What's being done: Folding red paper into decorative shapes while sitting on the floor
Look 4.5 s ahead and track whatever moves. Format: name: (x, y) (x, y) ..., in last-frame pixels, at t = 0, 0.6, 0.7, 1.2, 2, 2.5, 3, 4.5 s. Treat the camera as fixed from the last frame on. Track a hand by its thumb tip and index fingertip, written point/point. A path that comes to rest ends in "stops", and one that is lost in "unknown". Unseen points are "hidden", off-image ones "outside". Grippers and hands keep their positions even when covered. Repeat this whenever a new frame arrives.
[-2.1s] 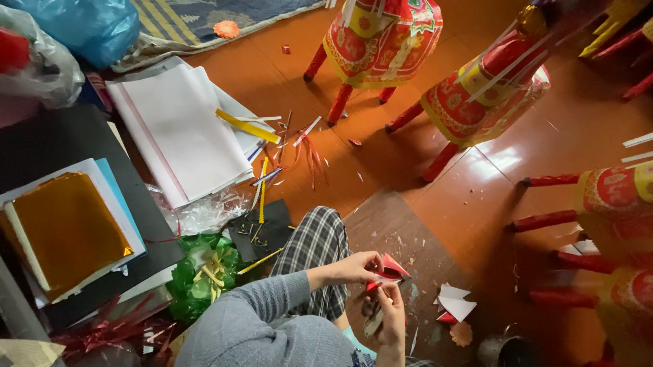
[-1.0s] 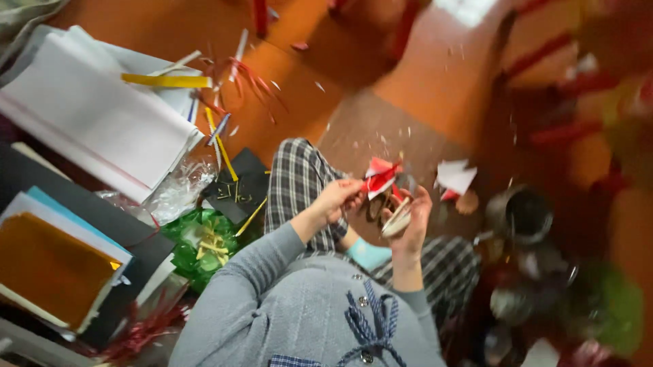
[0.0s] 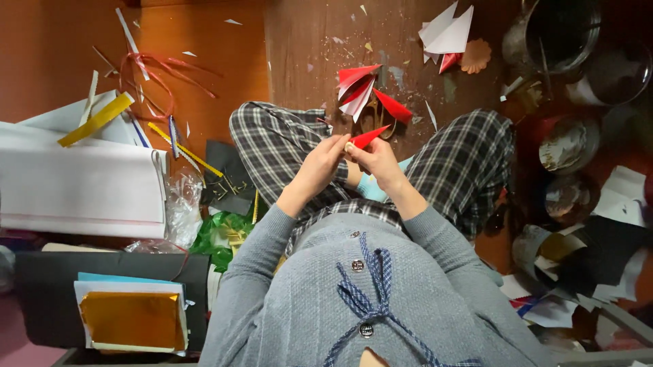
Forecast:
red folded paper piece: (368, 137) (330, 72) (329, 58) stops
red folded paper piece: (394, 106) (394, 106) (394, 106) (398, 98) (349, 135) (355, 138) (349, 150) (340, 123)
small cream stapler: (351, 148) (383, 139) (391, 139) (415, 115) (392, 147) (381, 167) (374, 168) (381, 153)
left hand: (343, 153)/(350, 137) (327, 89)/(315, 73) (333, 82)/(320, 55) (339, 105)/(344, 91) (345, 149)/(349, 131) (343, 149)/(346, 141) (351, 147)/(349, 136) (332, 124)/(334, 128)
right hand: (347, 148)/(351, 147) (366, 142)/(375, 134) (376, 137)/(385, 133) (401, 116)/(408, 105) (366, 148)/(365, 134) (369, 132)/(372, 126) (353, 149)/(355, 144) (382, 129)/(371, 126)

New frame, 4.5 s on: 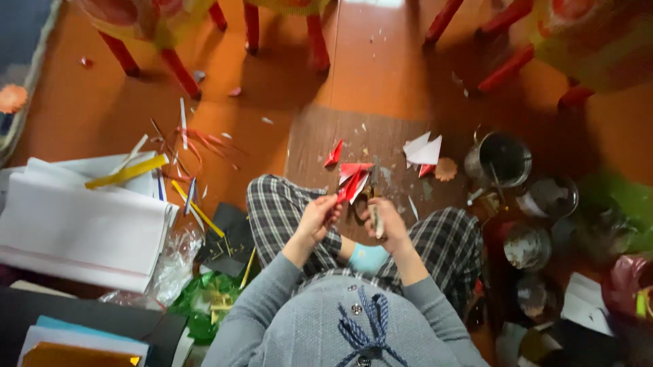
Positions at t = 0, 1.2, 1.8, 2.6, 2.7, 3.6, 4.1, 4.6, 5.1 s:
red folded paper piece: (344, 196) (375, 201) (341, 180) (329, 154) stops
red folded paper piece: (355, 169) (355, 169) (355, 169) (349, 188) (351, 189) (353, 195) (354, 203) (350, 196) (353, 191)
red folded paper piece: (357, 185) (357, 185) (357, 185) (364, 173) stops
small cream stapler: (377, 221) (360, 209) (371, 203) (370, 203) (371, 206) (376, 224) (375, 224) (373, 212) (371, 202)
left hand: (337, 196)/(338, 200) (352, 209)/(359, 201) (329, 191)/(332, 184) (349, 192)/(344, 168) (355, 195)/(348, 171) (350, 193)/(349, 192) (356, 194)/(354, 185) (350, 195)/(357, 175) (345, 198)/(349, 200)
right hand: (379, 201)/(370, 199) (358, 209)/(359, 209) (370, 203)/(367, 194) (358, 181)/(363, 171) (359, 185)/(365, 174) (371, 195)/(369, 194) (358, 202)/(359, 199) (354, 207)/(353, 200) (356, 196)/(363, 181)

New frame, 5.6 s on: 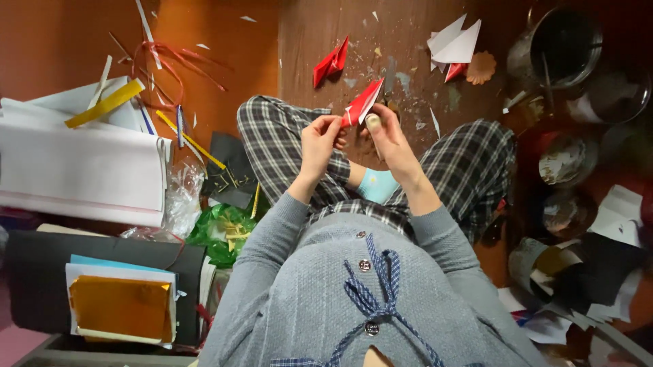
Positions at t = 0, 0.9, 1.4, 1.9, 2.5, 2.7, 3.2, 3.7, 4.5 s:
red folded paper piece: (353, 113) (368, 134) (323, 65) stops
red folded paper piece: (369, 98) (366, 100) (366, 100) (359, 110) (360, 111) (359, 114) (359, 132) (348, 121) (362, 103)
small cream stapler: (372, 122) (353, 143) (366, 137) (379, 131) (378, 150) (379, 151) (379, 154) (377, 145) (374, 129)
left hand: (340, 119)/(343, 119) (344, 145)/(350, 137) (327, 84)/(316, 66) (343, 123)/(342, 78) (357, 119)/(354, 111) (351, 118)/(349, 116) (355, 122)/(355, 125) (352, 124)/(351, 103) (347, 119)/(351, 121)
right hand: (374, 119)/(373, 107) (350, 143)/(355, 150) (381, 120)/(381, 101) (359, 112)/(361, 106) (367, 115)/(369, 107) (373, 114)/(376, 107) (365, 127)/(366, 122) (348, 138)/(347, 131) (354, 129)/(362, 100)

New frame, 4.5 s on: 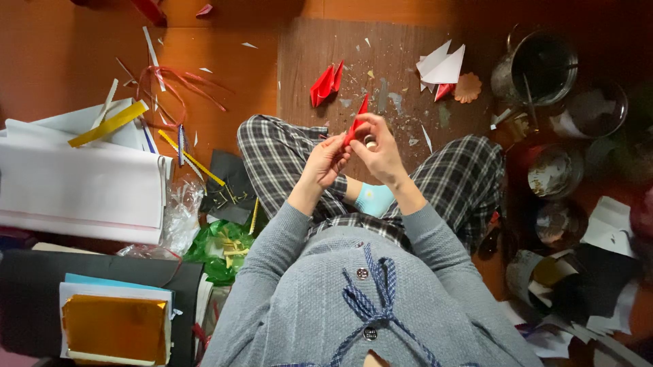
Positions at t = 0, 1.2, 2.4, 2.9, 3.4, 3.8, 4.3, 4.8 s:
red folded paper piece: (357, 120) (372, 139) (309, 77) (311, 59) stops
white pointed paper cutouts: (441, 66) (441, 66) (441, 66) (443, 58) (423, 48) (412, 54) (373, 105) (374, 132)
small cream stapler: (369, 144) (356, 149) (407, 121) stops
left hand: (343, 136)/(347, 138) (347, 155)/(352, 140) (307, 92)/(301, 87) (283, 88)/(278, 77) (283, 95)/(282, 93) (283, 97)/(282, 95) (372, 92)/(363, 83) (377, 123)/(378, 116)
right hand: (351, 144)/(357, 117) (350, 151)/(354, 150) (418, 102)/(428, 99) (457, 57)/(458, 60) (420, 54)/(450, 44) (413, 66)/(438, 60) (368, 117)/(376, 106) (373, 134)/(375, 125)

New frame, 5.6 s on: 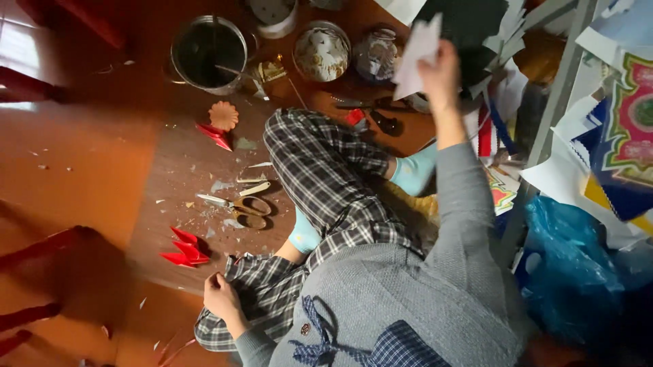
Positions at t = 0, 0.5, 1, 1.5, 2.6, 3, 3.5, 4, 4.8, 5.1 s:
red folded paper piece: (215, 137) (215, 137) (215, 137) (215, 137) (191, 181) (206, 244) stops
white pointed paper cutouts: (418, 57) (426, 55) (433, 53) stops
metal pot with sticks: (210, 56) (210, 56) (210, 56) (210, 56) (210, 56) (210, 56) (210, 56) (210, 56) (170, 113) (178, 156)
left hand: (216, 274)/(218, 272) (217, 274)/(218, 273) (213, 273)/(213, 272) (214, 288)/(211, 283) (208, 312)/(207, 312) (206, 309)/(205, 310) (201, 313)/(204, 314) (209, 310)/(209, 313) (200, 305)/(200, 309) (196, 305)/(195, 306)
right hand: (421, 63)/(428, 42) (419, 87)/(413, 82) (341, 127)/(347, 121) (324, 122)/(332, 119) (207, 192)/(209, 187) (204, 184)/(201, 184) (240, 91)/(241, 91) unknown

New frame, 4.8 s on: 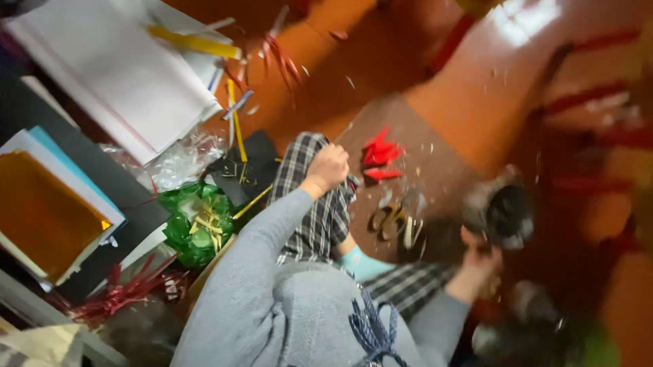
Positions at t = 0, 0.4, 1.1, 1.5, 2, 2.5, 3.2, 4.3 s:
red folded paper piece: (382, 174) (382, 174) (389, 184) (376, 192) (379, 192) (378, 190) (347, 156) (361, 177)
brass-handled scissors: (390, 219) (390, 219) (382, 226) (378, 231) stops
metal pot with sticks: (500, 213) (451, 184) stops
small yellowish box: (491, 294) (491, 294) (491, 294) (491, 294) (498, 297) (467, 243) (447, 243) (447, 243)
left hand: (346, 164)/(343, 164) (348, 162)/(348, 161) (380, 202)/(387, 193) (376, 196)/(368, 192) (380, 196)/(373, 189) (375, 191)/(374, 189) (345, 159)/(348, 155) (361, 179)/(364, 174)
right hand: (482, 237)/(485, 235) (445, 218)/(444, 218) (385, 226)/(396, 216) (373, 239)/(376, 235) (489, 294)/(490, 291) (442, 246)/(451, 246) (478, 238)/(478, 233) (425, 211)/(435, 201)

